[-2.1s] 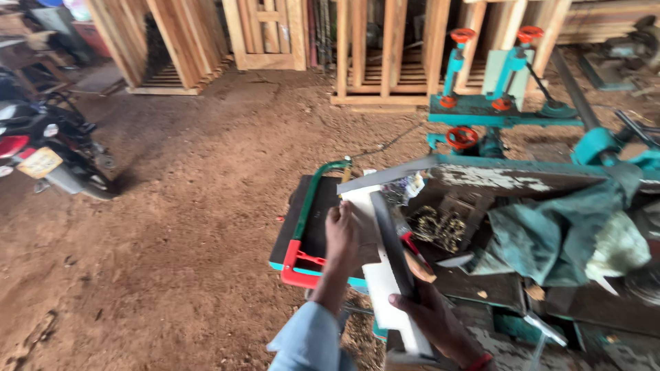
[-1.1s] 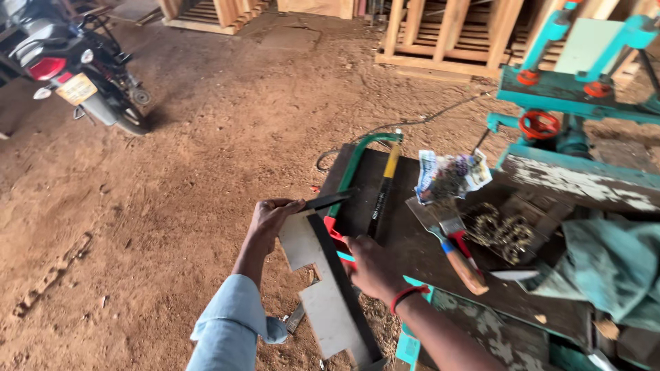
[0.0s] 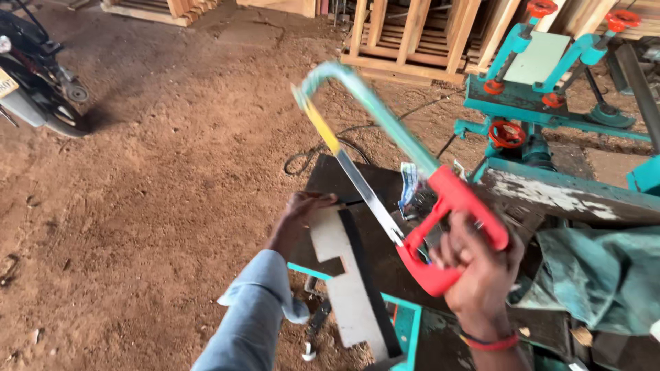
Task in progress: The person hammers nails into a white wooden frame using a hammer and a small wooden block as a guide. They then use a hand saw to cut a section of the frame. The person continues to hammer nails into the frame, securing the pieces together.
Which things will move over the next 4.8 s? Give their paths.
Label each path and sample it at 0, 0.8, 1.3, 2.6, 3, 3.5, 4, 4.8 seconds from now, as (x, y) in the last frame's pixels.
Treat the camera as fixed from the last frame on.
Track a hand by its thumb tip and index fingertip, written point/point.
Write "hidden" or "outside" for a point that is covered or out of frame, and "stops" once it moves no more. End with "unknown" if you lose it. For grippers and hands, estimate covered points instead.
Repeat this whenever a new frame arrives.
notched white and brown wooden frame with black edging: (351, 278) (344, 283) (334, 269) (349, 227) stops
green hacksaw with red handle: (402, 180) (355, 223) (366, 204) (346, 163) (347, 167) (328, 137) (329, 125) (324, 125)
left hand: (333, 198)/(331, 199) (343, 199)/(334, 201) (342, 202)/(328, 199) (345, 153)/(340, 156) stops
right hand: (453, 215)/(457, 212) (393, 279)/(404, 250) (408, 273)/(417, 241) (390, 223)/(401, 195) (396, 228)/(405, 201) (367, 172)/(373, 153) (357, 154)/(361, 137) (363, 165)/(366, 146)

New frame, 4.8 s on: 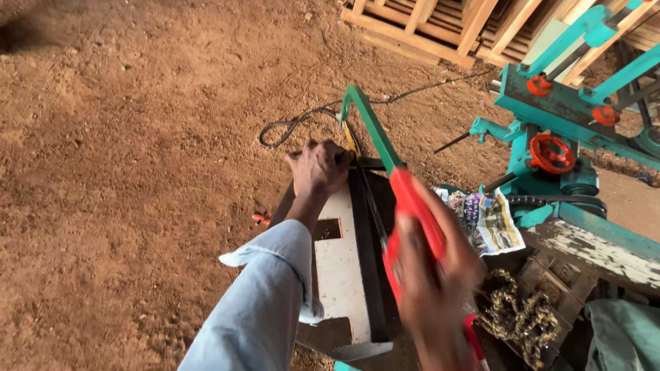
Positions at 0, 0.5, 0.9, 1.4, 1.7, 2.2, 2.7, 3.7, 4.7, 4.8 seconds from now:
green hacksaw with red handle: (387, 185) (404, 174) (413, 160) (396, 129) (424, 121) (434, 118) (434, 120) (432, 109) (410, 120) (417, 118)
left hand: (351, 155)/(341, 162) (352, 160)/(344, 156) (354, 163)/(342, 159) (353, 160)/(346, 157) (356, 161)/(350, 156) (354, 164)/(346, 158) (352, 164)/(346, 157) (352, 165)/(346, 160) (349, 171)/(342, 165) (347, 170)/(340, 164)
right hand: (407, 219)/(412, 182) (442, 156)/(440, 135) (445, 121)/(442, 104) (410, 74)/(407, 78) (440, 61)/(470, 84) (443, 53)/(469, 78) (437, 58)/(467, 88) (433, 50)/(456, 83) (419, 61)/(436, 90) (417, 58)/(444, 90)

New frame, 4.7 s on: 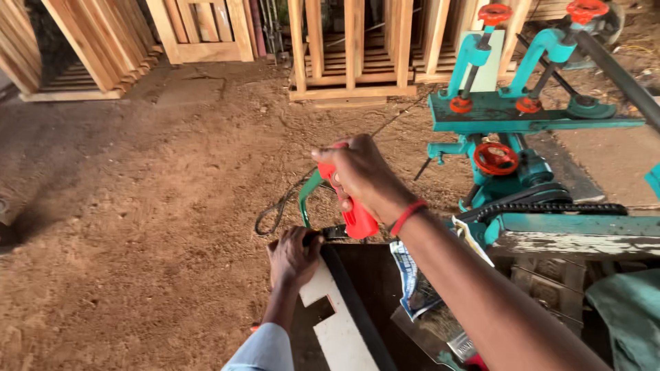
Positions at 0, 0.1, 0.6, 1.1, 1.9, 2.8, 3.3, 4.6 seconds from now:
notched white and brown wooden frame with black edging: (340, 314) (340, 316) (334, 307) (368, 339) (362, 314) stops
green hacksaw with red handle: (330, 196) (334, 193) (363, 190) (517, 294) outside outside outside outside
short black strip offcut: hidden hidden (338, 227) (407, 227) (405, 205) (403, 205) (402, 207) (380, 191)
left hand: (321, 239)/(314, 236) (319, 240)/(312, 236) (317, 233)/(311, 230) (362, 250)/(357, 239) (362, 229)/(357, 217) (350, 225)/(353, 216) (353, 229)/(348, 221) (352, 234)/(357, 217)
right hand: (316, 149)/(338, 166) (313, 149)/(343, 165) (382, 152)/(372, 132) outside/(603, 301) outside outside outside outside

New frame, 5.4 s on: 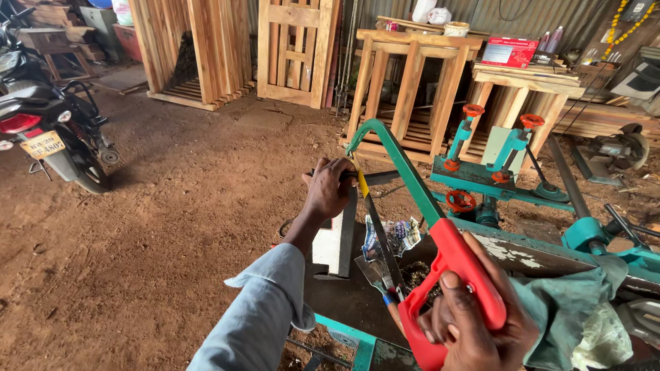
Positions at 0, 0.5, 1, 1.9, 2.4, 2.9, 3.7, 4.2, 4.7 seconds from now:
notched white and brown wooden frame with black edging: (335, 235) (336, 236) (337, 236) (334, 243) (337, 246) (334, 249) (339, 251) stops
green hacksaw with red handle: (418, 232) (400, 212) (397, 205) (388, 203) (398, 213) (393, 195) (400, 206) (405, 224) (402, 213)
short black strip offcut: (383, 177) (373, 177) (377, 180) (367, 176) (378, 188) (364, 179) (381, 198) (376, 193) hidden
left hand: (344, 183)/(350, 176) (346, 180)/(348, 175) (347, 183)/(351, 175) (343, 185)/(347, 177) (347, 189)/(351, 182) (343, 186)/(348, 179) (354, 204)/(358, 194) (350, 201)/(356, 192) (360, 198)/(358, 188)
right hand: (450, 280)/(467, 239) (418, 241)/(431, 204) (412, 228)/(428, 194) (408, 214)/(421, 180) (416, 229)/(429, 195) (405, 215)/(415, 180) (405, 219)/(420, 184) (416, 243)/(427, 205) (406, 243)/(422, 206)

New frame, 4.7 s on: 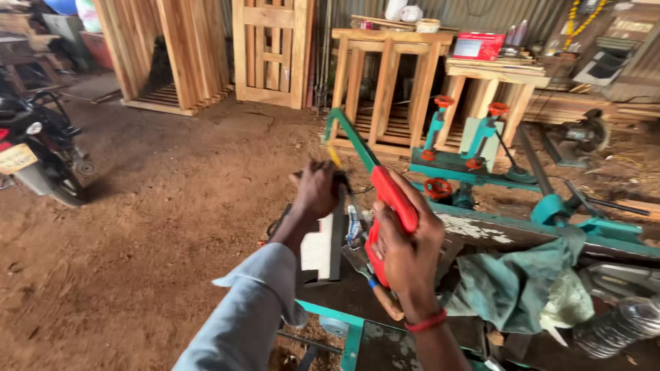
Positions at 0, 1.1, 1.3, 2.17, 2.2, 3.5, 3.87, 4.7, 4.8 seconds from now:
notched white and brown wooden frame with black edging: (325, 237) (316, 236) (288, 226) (268, 174) (269, 174) (308, 180) (308, 186) (298, 189) (311, 196)
green hacksaw with red handle: (369, 185) (382, 190) (332, 209) (317, 241) (317, 241) (332, 270) stops
short black strip offcut: hidden (341, 194) (304, 191) (305, 188) (307, 190) (385, 214) (366, 222) hidden hidden
left hand: (339, 185)/(337, 176) (321, 197)/(320, 184) (289, 190)/(286, 176) (276, 210)/(279, 202) (279, 212)/(282, 204) (336, 224)/(332, 225) (333, 230)/(331, 227) (306, 237)/(308, 232) (314, 245)/(316, 241)
right hand: (378, 215)/(390, 182) (392, 211)/(402, 181) (338, 241)/(337, 209) (313, 277)/(316, 265) (313, 265)/(318, 260) (358, 222)/(355, 222) (350, 228)/(349, 226) (372, 221)/(374, 219) (350, 231)/(353, 222)

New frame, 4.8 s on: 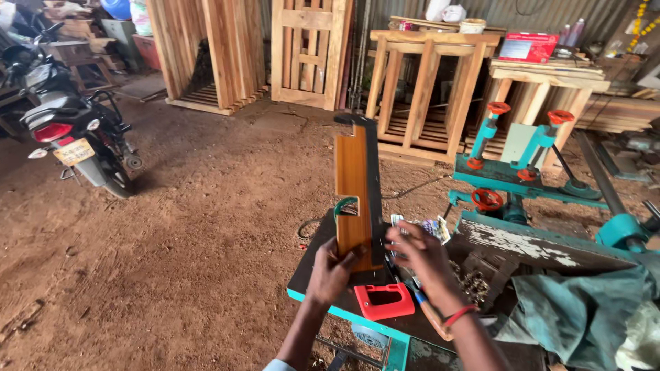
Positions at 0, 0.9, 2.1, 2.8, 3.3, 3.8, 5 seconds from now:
notched white and brown wooden frame with black edging: (360, 198) (437, 243) (538, 326) (535, 319) (529, 325) (530, 334) (526, 330)
left hand: (363, 248)/(364, 244) (386, 223)/(379, 223) (440, 305)/(446, 306) (452, 307)/(438, 291) (446, 309)/(419, 274) (442, 315)/(443, 315) (438, 313)/(429, 296)
right hand: (399, 235)/(400, 225) (532, 245)/(475, 242) (640, 361)/(647, 364) (640, 356)/(645, 345) outside/(623, 360) outside outside

